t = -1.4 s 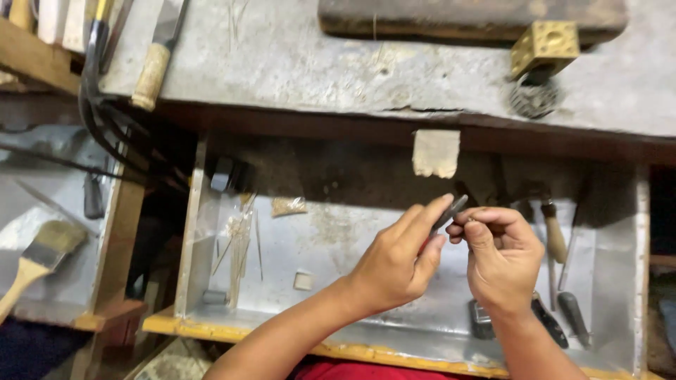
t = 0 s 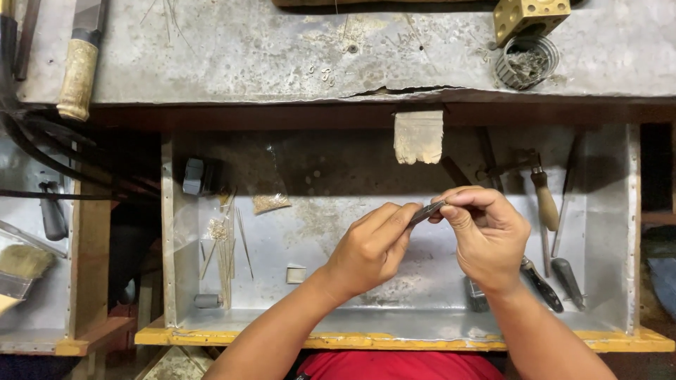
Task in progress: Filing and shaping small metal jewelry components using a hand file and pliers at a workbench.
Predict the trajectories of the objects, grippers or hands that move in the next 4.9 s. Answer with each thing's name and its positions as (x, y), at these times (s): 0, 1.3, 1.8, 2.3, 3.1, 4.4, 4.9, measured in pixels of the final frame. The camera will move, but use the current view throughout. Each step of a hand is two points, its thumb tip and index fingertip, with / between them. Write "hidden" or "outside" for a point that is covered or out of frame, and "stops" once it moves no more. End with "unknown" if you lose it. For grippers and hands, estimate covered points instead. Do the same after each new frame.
red-handled pliers: (416, 217) (416, 225) (410, 226) (404, 222) (394, 180) (399, 173) (391, 173)
flat hand file with black handle: (461, 177) (461, 177) (461, 177) (461, 177) (495, 219) (464, 229) (456, 228)
tiny metal jewelry piece: (445, 202) (448, 210) (443, 208) (433, 202) (420, 163) (418, 165) hidden
left hand: (410, 222)/(422, 206) (410, 234)/(430, 216) (416, 233)/(421, 225) (404, 230)/(403, 232) (398, 191)/(390, 167) (402, 182)/(389, 153) (396, 183)/(371, 167)
right hand: (443, 204)/(449, 203) (449, 212)/(440, 205) (444, 212)/(437, 200) (436, 207)/(433, 197) (515, 257)/(517, 231) (481, 289)/(480, 244) (479, 272)/(479, 245)

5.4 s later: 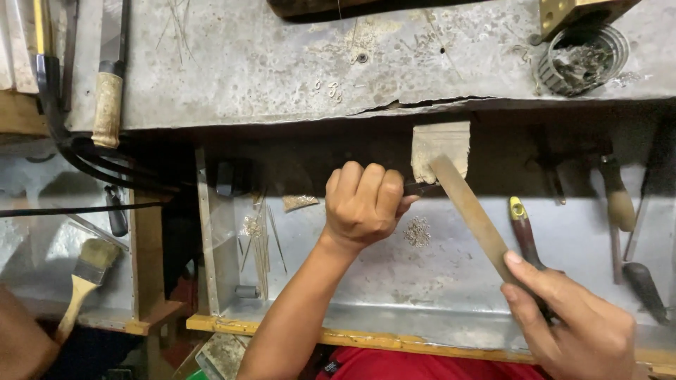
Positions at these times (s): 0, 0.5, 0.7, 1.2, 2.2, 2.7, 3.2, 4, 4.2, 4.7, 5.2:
flat hand file with black handle: (488, 236) (489, 241) (488, 231) (488, 218) (483, 235) (491, 250) (495, 252) (477, 208) (546, 215) (497, 248) (575, 241)
left hand: (413, 202)/(389, 182) (412, 200)/(387, 179) (412, 196)/(385, 180) (413, 199)/(386, 180) (422, 206)/(402, 189) (417, 204)/(394, 195) (418, 202)/(394, 189) (422, 200)/(392, 185) (423, 198)/(393, 185) (419, 199)/(389, 195) (418, 212)/(394, 206)
right hand: (509, 283)/(516, 256) (509, 293)/(520, 267) (510, 285)/(518, 258) (509, 272)/(520, 246) (514, 303)/(501, 256) (523, 321)/(510, 269) (526, 319)/(514, 268) (510, 274)/(514, 229) (564, 297)/(568, 239) (527, 318)/(524, 265) (510, 287)/(523, 255)

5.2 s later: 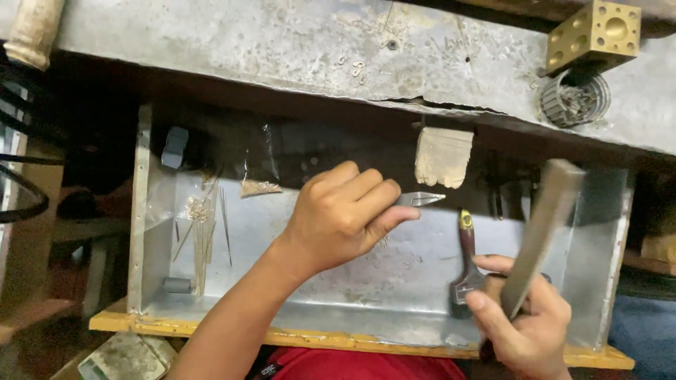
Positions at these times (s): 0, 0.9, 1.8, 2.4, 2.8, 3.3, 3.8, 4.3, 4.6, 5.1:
red-handled pliers: (407, 199) (420, 239) (419, 239) (417, 237) (416, 236) (412, 234) (413, 192) (411, 187) stops
flat hand file with black handle: (530, 253) (534, 205) (527, 203) (521, 197) (519, 196) (514, 197) (485, 243) (455, 262) (440, 209) (458, 265)
tiny metal jewelry piece: (443, 196) (455, 235) (452, 235) (450, 233) (450, 233) (445, 231) (443, 189) (435, 186) stops
left hand: (416, 212)/(385, 204) (408, 242)/(439, 225) (415, 242)/(431, 237) (411, 239)/(430, 234) (412, 237)/(429, 232) (422, 247)/(411, 240) (426, 205)/(389, 203) (419, 198)/(380, 193) (423, 201)/(380, 191) (417, 198)/(377, 190)
right hand: (470, 291)/(479, 263) (456, 235)/(455, 232) (454, 234)/(454, 232) (452, 230)/(450, 229) (454, 230)/(449, 230) (450, 230)/(444, 224) (492, 302)/(503, 247) (477, 310)/(469, 261) (463, 263)/(461, 220) (484, 315)/(472, 272)

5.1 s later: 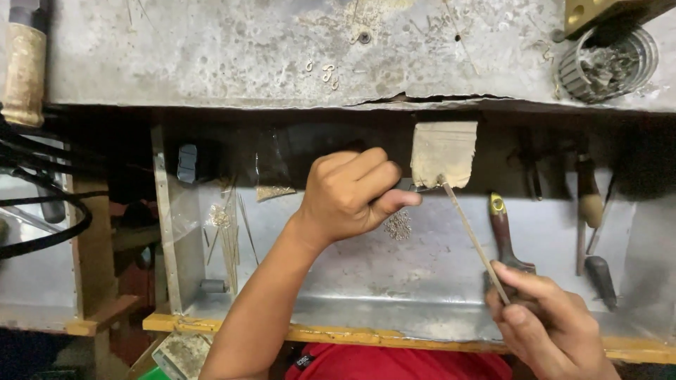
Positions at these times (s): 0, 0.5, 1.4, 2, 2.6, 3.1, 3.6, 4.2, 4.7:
red-handled pliers: (407, 186) (404, 184) (406, 185) (409, 193) (408, 195) (422, 221) (457, 265) (448, 259) (419, 209)
flat hand file with black handle: (484, 259) (483, 236) (470, 212) (498, 243) (476, 217) (536, 248) (606, 265) (590, 253) (526, 242)
tiny metal jewelry piece: (439, 184) hidden hidden (442, 190) (453, 206) (463, 220) (499, 269) (490, 262) (456, 198)
left hand: (416, 201)/(378, 192) (417, 201)/(380, 187) (423, 202)/(380, 187) (425, 210)/(381, 198) (429, 211)/(372, 204) (428, 241)/(412, 195) (445, 257)/(485, 238) (432, 242)/(474, 229) (430, 222)/(398, 189)
right hand: (514, 314)/(500, 266) (511, 294)/(507, 247) (501, 261)/(496, 222) (522, 308)/(515, 259) (503, 274)/(500, 235) (504, 297)/(535, 247) (505, 270)/(503, 259) (501, 262)/(492, 255) (520, 289)/(549, 232)

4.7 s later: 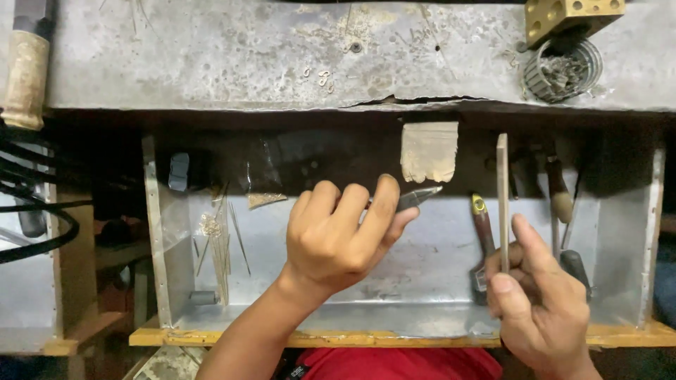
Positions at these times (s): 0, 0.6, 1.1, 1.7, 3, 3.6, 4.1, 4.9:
red-handled pliers: (406, 201) (404, 205) (407, 194) (413, 191) (427, 187) (430, 188) (427, 186) (427, 193)
flat hand file with black handle: (504, 232) (480, 238) (476, 239) (469, 239) (451, 199) (451, 199) (467, 222) (439, 196)
left hand: (416, 211)/(385, 184) (414, 218)/(384, 186) (421, 206)/(388, 177) (425, 205)/(391, 174) (446, 201)/(389, 189) (448, 202)/(389, 191) (444, 198)/(385, 193) (445, 202)/(387, 199)
right hand: (501, 277)/(523, 222) (488, 290)/(500, 256) (483, 288)/(495, 254) (477, 284)/(483, 254) (471, 244)/(468, 214) (470, 249)/(466, 211) (488, 270)/(487, 234) (465, 246)/(459, 208)

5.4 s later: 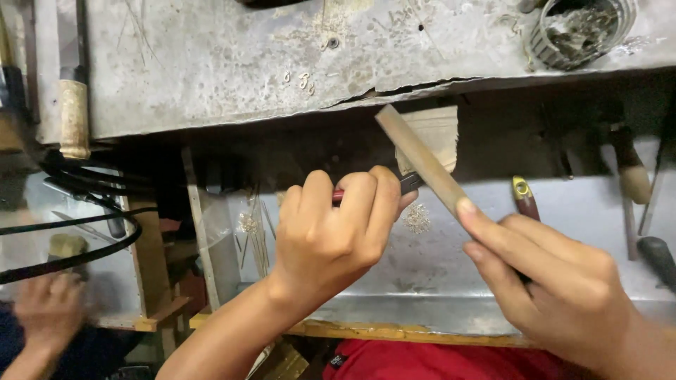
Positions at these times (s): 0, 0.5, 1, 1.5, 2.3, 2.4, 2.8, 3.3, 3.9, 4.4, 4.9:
red-handled pliers: (404, 184) (408, 187) (402, 186) (402, 188) (423, 212) (428, 221) (427, 228) (422, 232) (421, 241) (418, 236) (411, 233)
flat hand file with black handle: (449, 190) (477, 222) (488, 240) (504, 198) (548, 160) (562, 170) (551, 167) (553, 180) (513, 174) (539, 171) (530, 173)
tiny metal jewelry piece: hidden hidden (434, 173) (434, 172) (456, 204) (463, 214) (464, 219) (457, 221) (461, 227) (458, 223) (451, 221)
left hand: (420, 195)/(365, 190) (419, 196)/(370, 189) (412, 202)/(369, 187) (412, 200)/(369, 189) (428, 226)/(426, 193) (435, 233)/(439, 203) (435, 229)/(441, 197) (409, 233)/(439, 206) (417, 247)/(439, 219) (405, 242)/(432, 208) (400, 237)/(427, 205)
right hand: (474, 246)/(468, 210) (497, 275)/(494, 231) (516, 297)/(506, 242) (522, 260)/(528, 215) (469, 210)/(472, 204) (472, 214)/(477, 207) (472, 213)/(471, 212) (464, 223)/(471, 217) (459, 226)/(452, 221) (469, 224)/(466, 216) (461, 225)/(463, 220)

